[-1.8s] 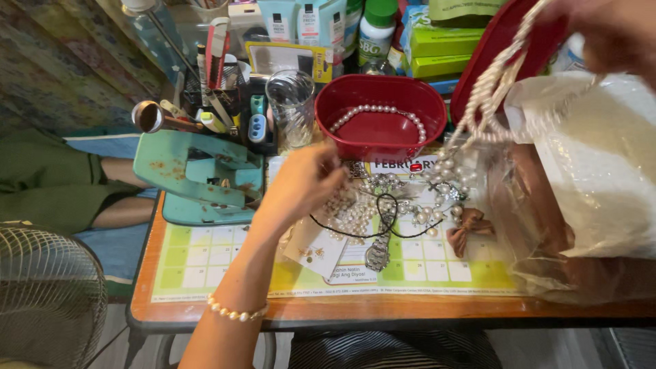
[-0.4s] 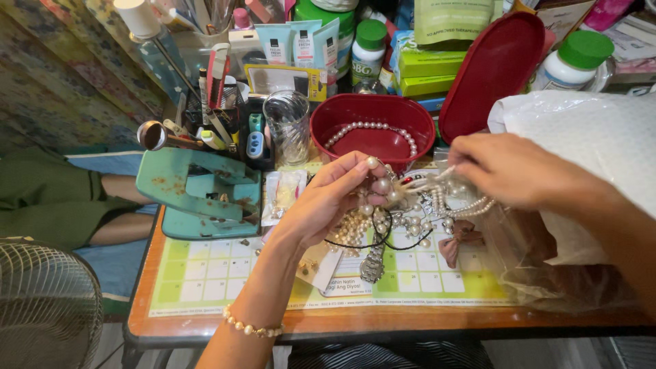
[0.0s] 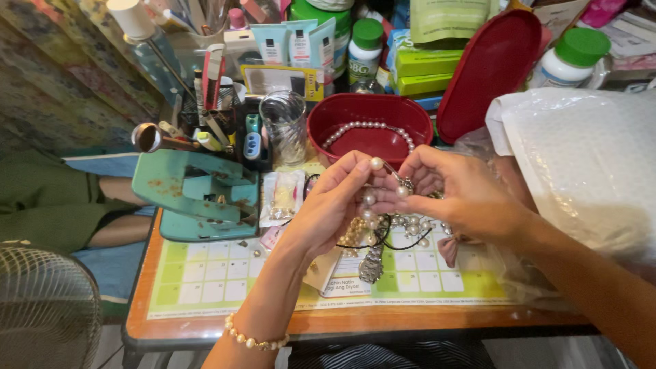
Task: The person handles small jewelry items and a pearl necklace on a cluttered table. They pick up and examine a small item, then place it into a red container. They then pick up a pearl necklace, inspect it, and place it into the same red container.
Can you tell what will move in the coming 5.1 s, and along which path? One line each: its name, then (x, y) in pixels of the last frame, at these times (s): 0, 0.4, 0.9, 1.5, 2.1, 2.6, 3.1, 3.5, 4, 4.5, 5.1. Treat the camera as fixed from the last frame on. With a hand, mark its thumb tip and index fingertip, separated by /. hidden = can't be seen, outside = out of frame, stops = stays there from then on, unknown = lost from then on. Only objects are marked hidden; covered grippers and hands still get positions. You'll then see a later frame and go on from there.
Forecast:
multi-strand pearl necklace with red stone: (408, 189) (403, 184) (442, 164) (477, 88) (431, 75) (382, 151) (400, 174) (375, 194) (379, 199) (399, 212) (392, 207)
strand of large pearls: (373, 187) (359, 183) (362, 182) (356, 198) (363, 202) (363, 202) hidden hidden hidden hidden hidden
left hand: (362, 161)/(377, 172) (346, 156)/(362, 167) (342, 174)/(328, 189) (334, 208)/(327, 203) (420, 144)/(426, 135) (348, 113)/(368, 94) (379, 138)/(408, 119) (363, 212)/(361, 192) (350, 214)/(351, 214) (417, 233)/(407, 206) (380, 199)/(390, 207)
right hand: (401, 203)/(404, 184) (419, 174)/(417, 168) (449, 128)/(424, 115) outside outside (454, 199)/(442, 189) (384, 191)/(372, 170) (390, 205)/(386, 213) (415, 197)/(394, 186) (399, 213)/(395, 198) (416, 194)/(405, 186)

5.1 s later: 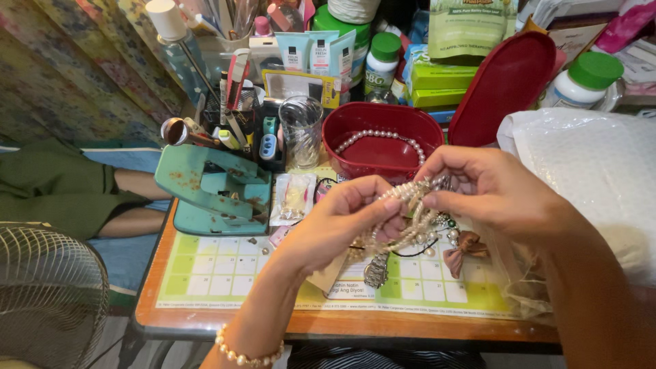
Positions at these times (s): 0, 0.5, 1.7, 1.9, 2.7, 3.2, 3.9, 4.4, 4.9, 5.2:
multi-strand pearl necklace with red stone: (405, 210) (406, 157) (368, 136) (375, 152) (384, 155) (385, 162) (377, 167) (375, 158) (378, 174) (377, 168)
left hand: (395, 202)/(404, 210) (399, 140)/(403, 148) (366, 106)/(371, 116) (367, 108)/(371, 120) (377, 124)/(387, 129) (383, 127)/(388, 126) (378, 129)/(378, 138) (372, 126)/(371, 135) (395, 134)/(393, 138) (378, 127)/(379, 136)
right hand: (428, 200)/(418, 192) (431, 140)/(429, 129) (388, 114)/(381, 92) (387, 117)/(380, 99) (409, 113)/(402, 115) (401, 119)/(395, 111) (403, 130)/(393, 106) (422, 119)/(420, 93) (418, 122)/(417, 95) (431, 121)/(427, 94)

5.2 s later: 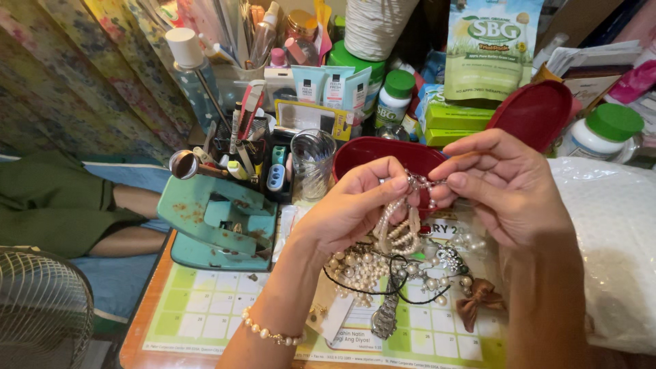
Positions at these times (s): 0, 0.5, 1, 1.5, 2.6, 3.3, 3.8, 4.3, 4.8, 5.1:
multi-strand pearl necklace with red stone: (398, 220) (400, 233) (410, 224) (410, 218) (429, 211) (426, 213) (407, 177) (397, 179) (440, 182) (438, 197)
left hand: (402, 180)/(402, 188) (401, 178)/(406, 187) (398, 167)/(412, 173) (393, 163)/(399, 163) (411, 180)/(417, 191) (407, 169)/(413, 170) (445, 77)/(444, 84) (418, 58)/(397, 81) (430, 210)/(428, 205) (386, 245)/(389, 262)
right hand: (457, 175)/(453, 148) (460, 176)/(462, 151) (425, 157)/(425, 155) (421, 184)/(416, 171) (437, 178)/(436, 170) (445, 165)/(442, 159) (458, 150)/(411, 152) (392, 192)/(380, 189) (466, 143)/(452, 136) (513, 131)/(493, 131)

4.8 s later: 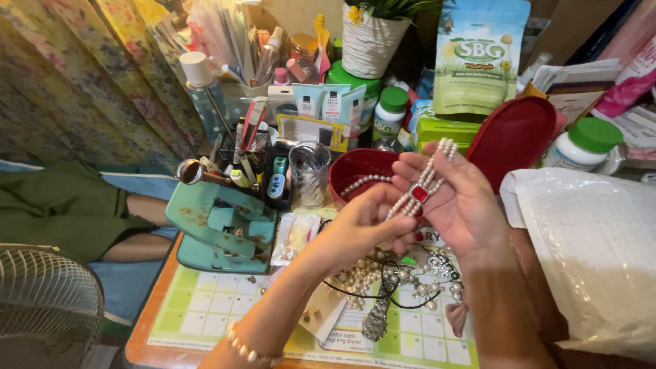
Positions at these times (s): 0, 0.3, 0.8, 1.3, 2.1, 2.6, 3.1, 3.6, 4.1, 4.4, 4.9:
multi-strand pearl necklace with red stone: (419, 192) (418, 205) (387, 201) (357, 201) (305, 201) (296, 199) (305, 208) (339, 230) (375, 251) (386, 247) (397, 237)
left hand: (408, 216)/(408, 213) (368, 249)/(372, 265) (322, 250)/(319, 257) (287, 234)/(288, 221) (219, 209)/(213, 193) (211, 202)/(194, 185) (213, 202)/(197, 186) (261, 181)/(235, 146) (325, 199)/(313, 162) (341, 184)/(333, 150) (389, 182)/(399, 153)
right hand: (444, 156)/(431, 150) (488, 146)/(470, 145) (490, 143)/(464, 134) (463, 148)/(451, 133) (442, 172)/(435, 166) (437, 175)/(435, 168) (446, 178)/(444, 176) (458, 186)/(452, 187) (462, 197)/(465, 178) (440, 189)/(440, 169) (397, 199)/(390, 187)

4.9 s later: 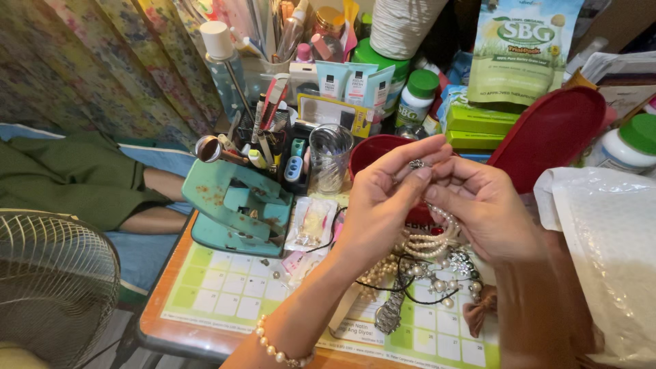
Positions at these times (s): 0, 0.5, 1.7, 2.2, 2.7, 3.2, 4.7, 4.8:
multi-strand pearl necklace with red stone: (430, 228) (424, 228) (436, 218) (435, 225) (434, 226) (414, 217) (447, 214) (445, 219)
left hand: (428, 169)/(440, 138) (406, 152)/(416, 124) (449, 178)/(446, 138) (426, 187)/(422, 175) (423, 196)/(428, 185) (396, 149)/(398, 148) (443, 199)/(440, 192) (445, 200)/(438, 194)
right hand: (432, 188)/(424, 174) (440, 192)/(436, 190) (448, 180)/(445, 170) (446, 185)/(440, 178) (438, 183)/(434, 173) (467, 171)/(471, 140) (476, 167)/(484, 142) (465, 169)/(473, 147)

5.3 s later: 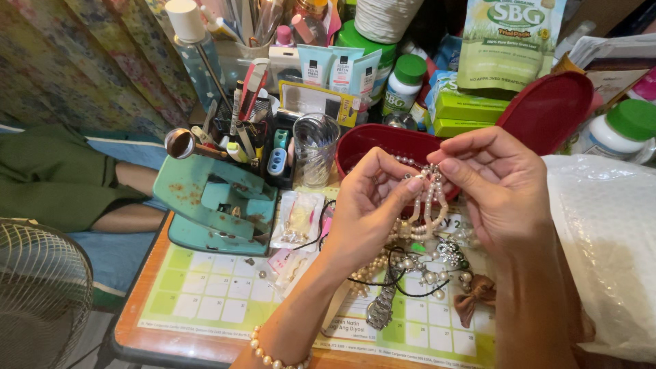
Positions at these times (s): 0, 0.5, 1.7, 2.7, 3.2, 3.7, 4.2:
multi-strand pearl necklace with red stone: (424, 207) (416, 213) (410, 230) (401, 197) (386, 191) (369, 193) (418, 206)
left hand: (418, 183)/(411, 178) (409, 177)/(400, 175) (403, 186)/(395, 182) (333, 143)/(331, 144) (289, 132)/(286, 132) (290, 128)/(289, 130) (414, 194)/(410, 189)
right hand: (448, 162)/(451, 145) (432, 174)/(429, 161) (440, 205)/(429, 201) (494, 138)/(485, 131) (509, 132)/(499, 144) (473, 146)/(460, 135) (445, 158)/(433, 147)

